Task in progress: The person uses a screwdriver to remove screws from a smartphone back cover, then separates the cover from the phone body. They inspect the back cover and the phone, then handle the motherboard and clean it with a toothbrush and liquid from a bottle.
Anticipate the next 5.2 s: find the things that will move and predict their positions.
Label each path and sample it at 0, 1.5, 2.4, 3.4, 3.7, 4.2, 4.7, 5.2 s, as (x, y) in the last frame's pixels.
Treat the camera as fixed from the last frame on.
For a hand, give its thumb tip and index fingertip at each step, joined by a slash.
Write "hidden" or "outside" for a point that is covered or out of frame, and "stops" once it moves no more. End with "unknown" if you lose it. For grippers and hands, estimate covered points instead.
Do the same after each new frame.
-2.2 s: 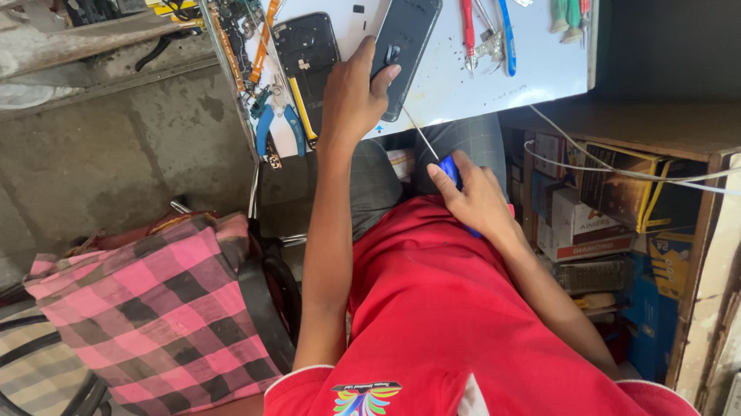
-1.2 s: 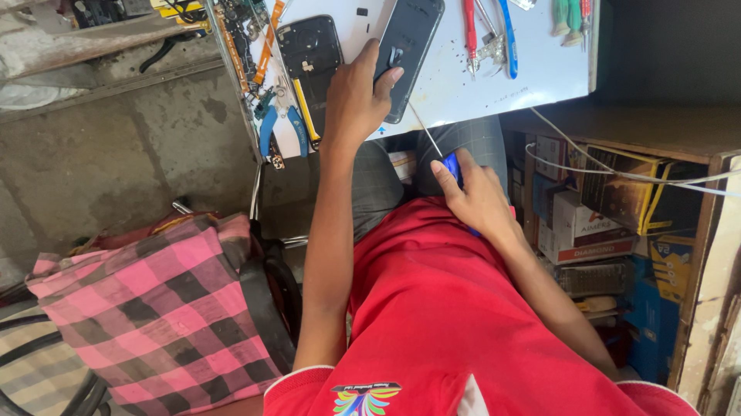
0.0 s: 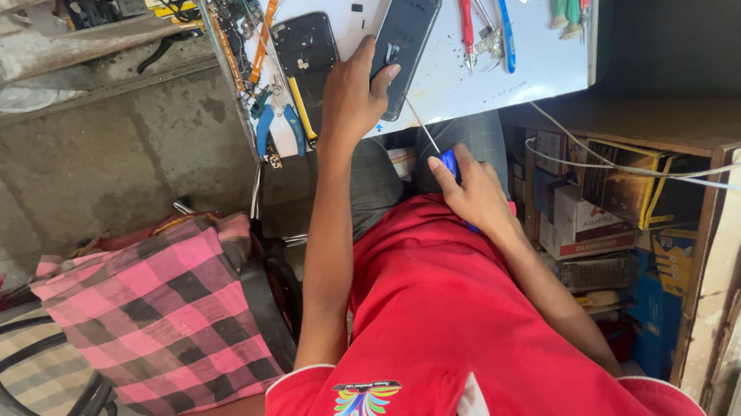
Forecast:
blue-handled electric screwdriver: (449, 168) (448, 167) (447, 169) (445, 172) (445, 172) (444, 174) (438, 178) (432, 184)
left hand: (395, 66)/(378, 47) (397, 63)/(378, 43) (398, 62)/(380, 44) (397, 62)/(379, 45) (397, 62)/(379, 44) (396, 63)/(378, 41) (393, 67)/(379, 58) (395, 67)/(380, 63)
right hand: (433, 162)/(453, 164) (429, 161)/(448, 161) (431, 165)/(450, 172) (431, 168)/(447, 170) (428, 165)/(447, 170) (431, 165)/(444, 178) (430, 163)/(434, 181) (434, 156)/(423, 178)

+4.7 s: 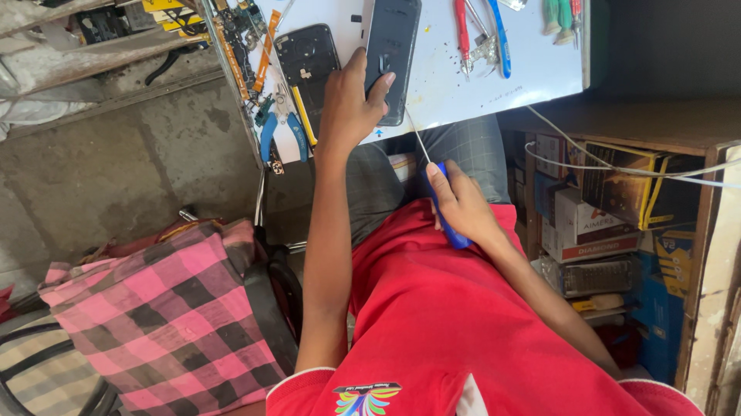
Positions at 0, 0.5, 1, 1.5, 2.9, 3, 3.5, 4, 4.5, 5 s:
left hand: (393, 75)/(379, 66) (394, 75)/(380, 71) (396, 75)/(380, 72) (397, 74)/(379, 76) (395, 76)/(378, 75) (395, 74)/(377, 73) (397, 75)/(381, 69) (396, 74)/(375, 43) stops
right hand: (430, 168)/(435, 185) (434, 160)/(424, 183) (438, 153)/(425, 175) (439, 163)/(426, 188) (444, 150)/(423, 185) (444, 152)/(425, 187) (439, 163)/(432, 189) (435, 164)/(443, 183) stops

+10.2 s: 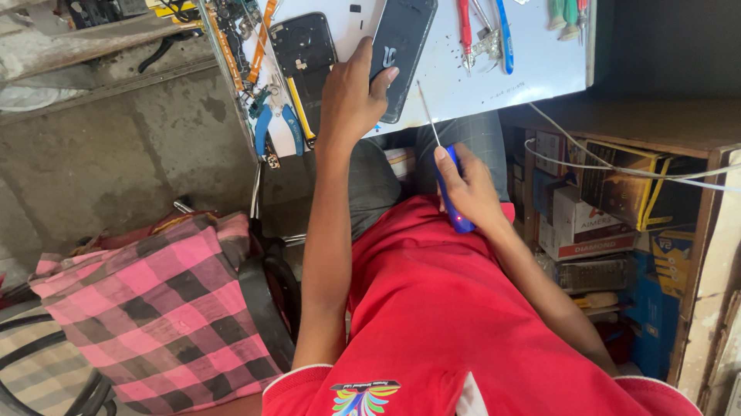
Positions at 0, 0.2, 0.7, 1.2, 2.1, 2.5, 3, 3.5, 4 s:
blue-handled electric screwdriver: (449, 170) (452, 171) (449, 171) (466, 160) (468, 175) (478, 172) (485, 179) (526, 135) (533, 26)
left hand: (395, 68)/(373, 40) (396, 70)/(371, 42) (396, 71)/(372, 44) (400, 61)/(379, 48) (447, 77)/(447, 81) (443, 54)/(445, 60) (439, 48)/(424, 68) (413, 75)/(406, 39) (412, 74)/(369, 22)
right hand: (439, 151)/(442, 172) (443, 150)/(444, 172) (436, 154)/(442, 172) (463, 142)/(459, 156) (473, 156)/(455, 170) (499, 137)/(458, 172) (510, 147)/(465, 174) (528, 113)/(517, 117) (520, 50)/(554, 20)

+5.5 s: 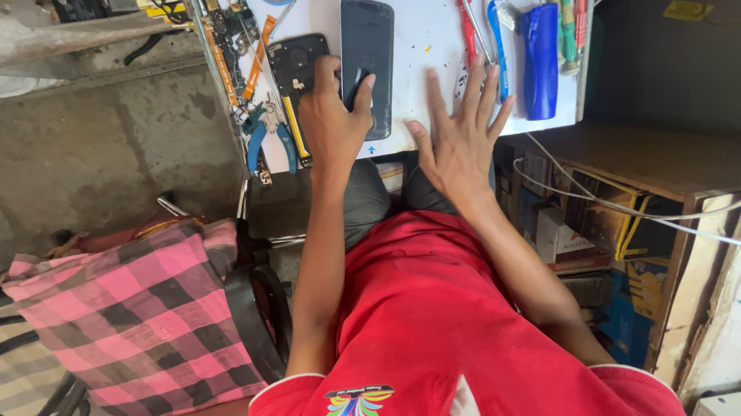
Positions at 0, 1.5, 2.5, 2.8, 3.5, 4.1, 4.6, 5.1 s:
black phone back cover: (367, 69) (414, 77) (415, 64) (421, 49) (426, 50) (426, 50) (424, 59) (436, 56)
black phone body with yellow strips: (303, 95) (303, 95) (303, 95) (313, 101) (326, 94) (330, 91) (334, 89) (348, 84)
left hand: (370, 77)/(343, 68) (387, 88)/(391, 55) (392, 60)/(398, 36) (365, 82)/(337, 59) (367, 94)/(316, 68) (367, 95)/(302, 50) (358, 85)/(311, 67) (340, 73)/(332, 42)
right hand: (414, 120)/(436, 72) (452, 59)/(470, 13) (487, 64)/(412, 78) (478, 62)/(414, 62) (481, 67)/(417, 62) (478, 67)/(415, 63) (466, 90)/(408, 76) (486, 84)/(422, 72)

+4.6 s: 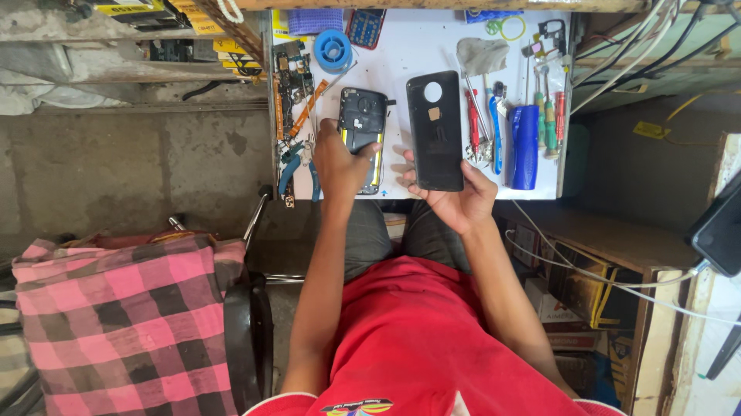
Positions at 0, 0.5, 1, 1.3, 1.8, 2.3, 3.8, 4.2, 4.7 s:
black phone back cover: (437, 131) (447, 129) (453, 128) (429, 124) (398, 141) (387, 139) (383, 141) (396, 158) (405, 170)
black phone body with yellow strips: (360, 140) (374, 136) (378, 139) (379, 139) (381, 145) (382, 142) (379, 144) (395, 161) (404, 172)
left hand: (378, 143)/(341, 123) (365, 130)/(363, 106) (373, 135)/(383, 109) (373, 137)/(382, 107) (368, 130)/(378, 109) (349, 127)/(391, 109) (373, 137)/(381, 107) (395, 149)/(392, 122) (405, 159)/(410, 141)
right hand: (469, 160)/(422, 142) (486, 157)/(434, 141) (493, 153)/(441, 136) (431, 173)/(440, 137) (394, 182)/(412, 142) (381, 183)/(399, 144) (400, 177)/(391, 150) (414, 146)/(426, 141) (419, 124)/(405, 138)

